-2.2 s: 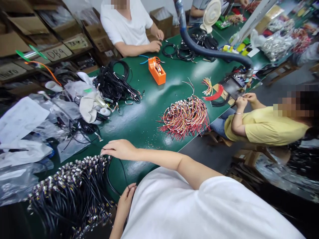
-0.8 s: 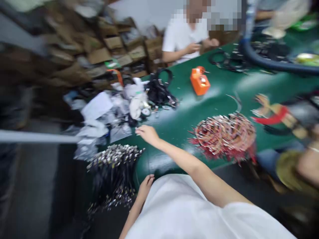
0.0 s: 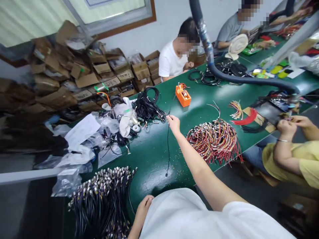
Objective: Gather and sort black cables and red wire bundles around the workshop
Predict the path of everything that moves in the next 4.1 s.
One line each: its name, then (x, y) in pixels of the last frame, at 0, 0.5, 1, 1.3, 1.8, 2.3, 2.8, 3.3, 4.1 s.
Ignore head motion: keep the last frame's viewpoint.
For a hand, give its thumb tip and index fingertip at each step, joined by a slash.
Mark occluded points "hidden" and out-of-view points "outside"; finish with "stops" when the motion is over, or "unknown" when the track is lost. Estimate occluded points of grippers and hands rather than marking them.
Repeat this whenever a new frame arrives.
left hand: (152, 197)/(154, 200) (160, 184)/(159, 178) (175, 182)/(177, 178) (174, 182)/(176, 178) (172, 180)/(173, 177) (173, 177)/(168, 167) (175, 175)/(171, 167) (169, 169)/(162, 165) (181, 170)/(180, 168)

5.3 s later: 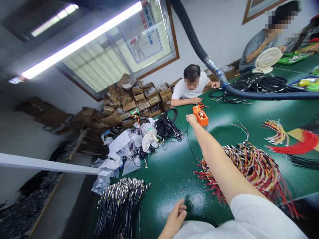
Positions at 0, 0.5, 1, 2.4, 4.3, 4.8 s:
thin black cable with white connector: hidden hidden (189, 131) (197, 143) (195, 143) (191, 138)
left hand: (187, 212)/(185, 202) (185, 207)/(184, 200) (173, 200)/(168, 197) (170, 202)/(167, 196) stops

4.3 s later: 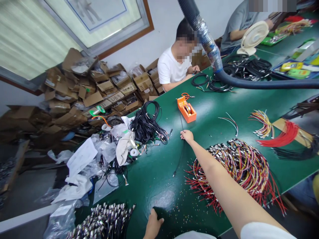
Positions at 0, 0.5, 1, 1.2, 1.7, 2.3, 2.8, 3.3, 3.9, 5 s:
thin black cable with white connector: (182, 143) (179, 140) outside outside outside outside (245, 173) (223, 150) (246, 158) hidden
short red and white wire harness: (232, 122) (232, 122) (232, 122) (232, 122) (232, 122) (232, 122) (232, 122) (232, 122) (261, 137) hidden
left hand: (161, 221)/(158, 214) (160, 217)/(157, 214) (163, 209)/(159, 211) (180, 236)/(179, 217) outside (291, 195)/(300, 202) (245, 162)/(243, 162) (224, 143)/(225, 143) (261, 151)/(256, 152) unknown
right hand: (181, 132)/(180, 135) (178, 130)/(177, 132) outside outside outside outside (313, 231)/(304, 235) (261, 144)/(254, 144) (262, 137)/(260, 139) unknown

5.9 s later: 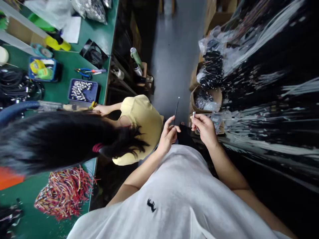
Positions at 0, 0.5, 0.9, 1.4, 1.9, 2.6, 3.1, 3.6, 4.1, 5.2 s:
thin black cable with white connector: (175, 118) (187, 36) outside outside outside outside outside outside outside outside
short red and white wire harness: (195, 121) (197, 38) outside outside outside outside outside outside outside outside
left hand: (178, 127)/(177, 117) (197, 36)/(193, 49) outside/(188, 1) outside outside outside outside outside outside outside
right hand: (191, 118)/(191, 118) (195, 51)/(196, 56) outside/(192, 3) outside outside outside outside outside outside outside

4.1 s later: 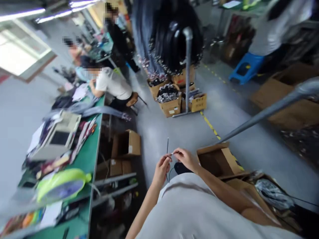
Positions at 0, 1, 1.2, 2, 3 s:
thin black cable with white connector: (167, 158) (228, 66) (240, 49) (241, 15) hidden
short red and white wire harness: (172, 155) (223, 65) (232, 52) (227, 25) (231, 4)
left hand: (170, 156)/(170, 154) (226, 64)/(224, 70) (233, 48)/(231, 53) (226, 21)/(227, 20) outside/(231, 5)
right hand: (175, 153)/(173, 154) (232, 62)/(226, 71) (250, 42)/(243, 53) (262, 2)/(257, 10) outside

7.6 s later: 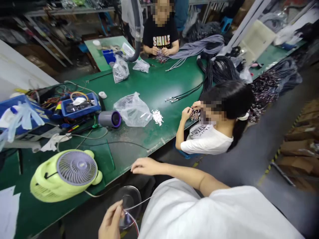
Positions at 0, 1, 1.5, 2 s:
short red and white wire harness: (131, 212) (206, 195) (166, 218) (154, 189)
left hand: (123, 203)/(122, 199) (192, 190)/(189, 188) (152, 220)/(151, 215) (144, 195)/(145, 196)
right hand: (132, 172)/(131, 172) (187, 172)/(183, 173) (161, 114)/(158, 113) (147, 113)/(145, 112)

